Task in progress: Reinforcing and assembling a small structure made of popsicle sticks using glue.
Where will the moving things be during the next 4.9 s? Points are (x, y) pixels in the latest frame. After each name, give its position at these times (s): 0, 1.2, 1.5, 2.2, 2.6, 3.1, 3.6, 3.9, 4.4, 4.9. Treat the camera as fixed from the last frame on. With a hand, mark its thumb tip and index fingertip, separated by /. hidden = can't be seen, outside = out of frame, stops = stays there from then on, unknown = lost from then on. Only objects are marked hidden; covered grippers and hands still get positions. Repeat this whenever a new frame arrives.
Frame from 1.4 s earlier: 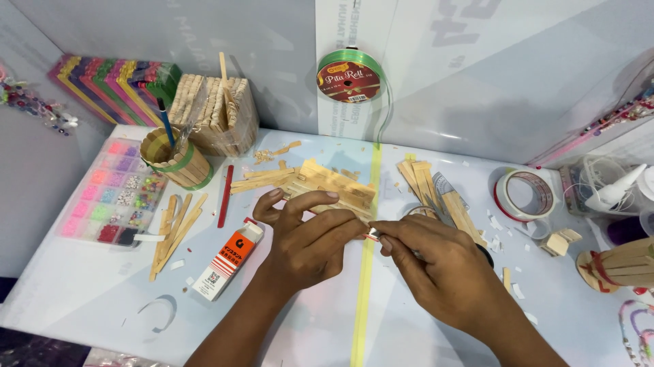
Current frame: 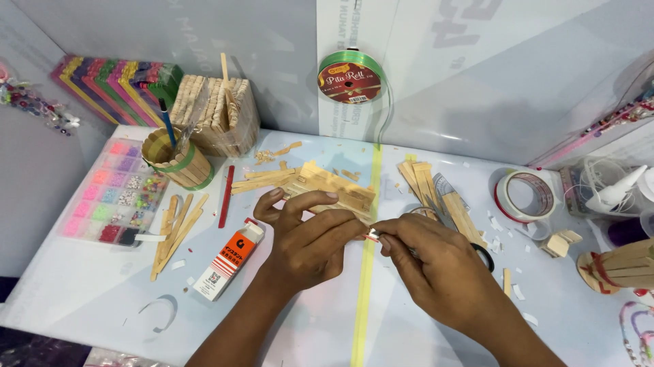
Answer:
square popsicle stick structure with red edge: (332, 194) (345, 208) stops
yellow utility knife: hidden (451, 224) (455, 224) (455, 226) (455, 232) (457, 240) stops
left hand: (335, 222)/(359, 234) (348, 223)/(363, 243) (344, 224)/(364, 244) (348, 224)/(365, 244) (350, 223)/(365, 243) (350, 221)/(364, 239) (342, 221)/(361, 241) stops

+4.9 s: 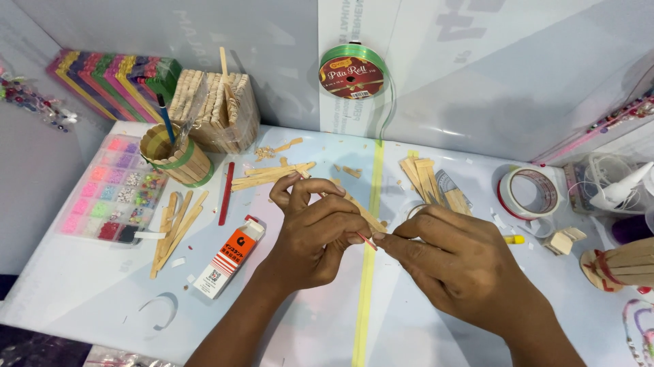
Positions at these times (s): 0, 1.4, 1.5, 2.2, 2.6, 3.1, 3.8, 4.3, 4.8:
square popsicle stick structure with red edge: (345, 206) (346, 204) (345, 204) (345, 205) (346, 204) (343, 204) (345, 194) (340, 191) (343, 187)
yellow utility knife: (460, 241) (465, 240) (465, 240) (465, 241) (466, 241) (467, 236) (484, 237) (457, 251) (436, 262)
left hand: (347, 219)/(365, 237) (355, 219)/(366, 236) (353, 218)/(366, 236) (352, 219)/(366, 237) (352, 217)/(365, 237) (346, 218)/(366, 234) (320, 216)/(358, 242) (348, 229)/(367, 244) (358, 249)/(377, 249)
right hand: (398, 244)/(382, 240) (396, 239)/(387, 239) (398, 240)/(387, 240) (402, 243)/(383, 241) (404, 240)/(384, 241) (394, 235)/(387, 235) (408, 235)/(400, 224) (424, 240)/(422, 243) (394, 220)/(394, 223)

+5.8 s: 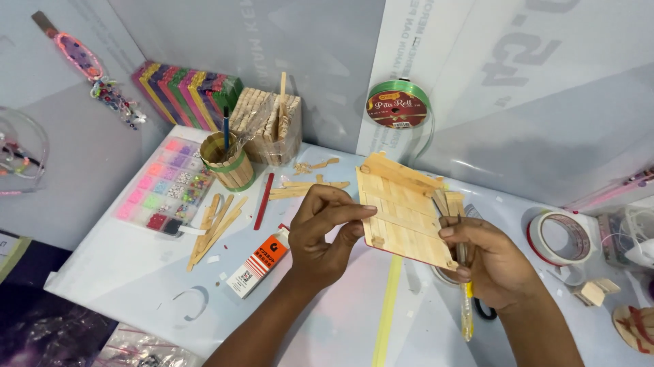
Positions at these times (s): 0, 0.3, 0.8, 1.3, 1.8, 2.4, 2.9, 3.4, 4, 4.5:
square popsicle stick structure with red edge: (407, 212) (404, 211) (407, 216) (357, 156) (362, 163) (370, 168) (377, 199) (386, 210) (391, 202) (378, 204)
yellow utility knife: (466, 285) (463, 285) (485, 269) (451, 287) (422, 302) stops
narrow popsicle stick side panel: (455, 205) (455, 205) (455, 205) (455, 205) (463, 211) (447, 211) (475, 196) (442, 232) (418, 237) (416, 249)
left hand: (361, 224)/(369, 208) (360, 223)/(367, 207) (380, 222)/(383, 216) (345, 184)/(341, 181) (354, 190)/(346, 186) (358, 192)/(354, 188) (355, 196)/(351, 179) (363, 204)/(363, 186) (374, 239)/(379, 189) (378, 223)/(375, 196)
right hand: (445, 238)/(444, 239) (445, 237)/(446, 243) (450, 229)/(453, 232) (410, 286)/(398, 267) (453, 228)/(469, 219) (448, 226)/(460, 218) (475, 195)/(482, 196) (441, 225)/(435, 226) (417, 234)/(420, 236) (417, 243)/(419, 253)

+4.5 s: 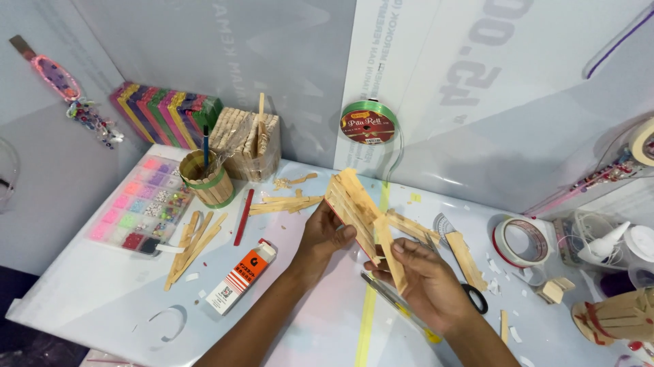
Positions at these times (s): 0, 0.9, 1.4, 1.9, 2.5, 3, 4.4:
square popsicle stick structure with red edge: (355, 212) (367, 221) stops
narrow popsicle stick side panel: (390, 253) (381, 235) (379, 235) stops
left hand: (354, 229)/(352, 205) (368, 234)/(355, 185) (369, 234)/(355, 185) (377, 235)/(351, 187) (377, 232)/(352, 186) (368, 234)/(352, 184) (369, 234)/(350, 184)
right hand: (392, 248)/(394, 257) (377, 233)/(380, 243) stops

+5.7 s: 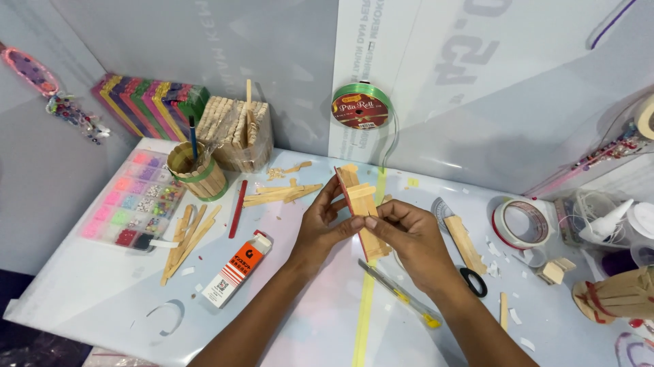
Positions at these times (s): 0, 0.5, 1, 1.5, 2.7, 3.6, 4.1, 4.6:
narrow popsicle stick side panel: (370, 221) (369, 223) (374, 228) (380, 231) (378, 231) (377, 231) stops
left hand: (372, 219)/(341, 173) (370, 218)/(339, 168) (376, 230)/(341, 170) (378, 236)/(342, 172) (379, 234)/(344, 172) (378, 232)/(346, 174) (380, 230)/(348, 175) (380, 223)/(357, 181)
right hand: (367, 221)/(371, 229) (366, 223)/(370, 231) (377, 220)/(379, 211) (376, 214)/(374, 216) (373, 213)/(371, 217) (372, 212)/(370, 216) (373, 211)/(373, 215) (369, 205)/(368, 209)

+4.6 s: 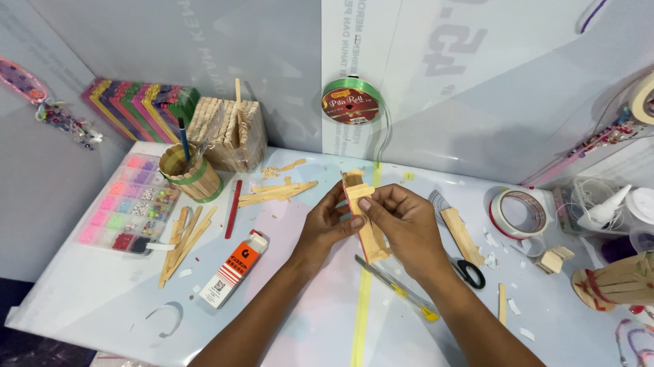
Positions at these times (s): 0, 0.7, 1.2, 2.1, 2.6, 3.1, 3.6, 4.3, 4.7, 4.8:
square popsicle stick structure with red edge: (361, 210) (354, 205) (355, 206) (354, 206) (354, 206) (354, 207) (353, 206) (349, 204) stops
narrow popsicle stick side panel: (369, 222) (369, 226) (369, 226) (364, 222) (360, 210) stops
left hand: (371, 219)/(349, 177) (368, 227)/(336, 170) (372, 226)/(341, 169) (366, 217)/(340, 170) (359, 202)/(341, 176) (355, 194)/(344, 177) (357, 199)/(340, 173) (360, 203)/(335, 167) stops

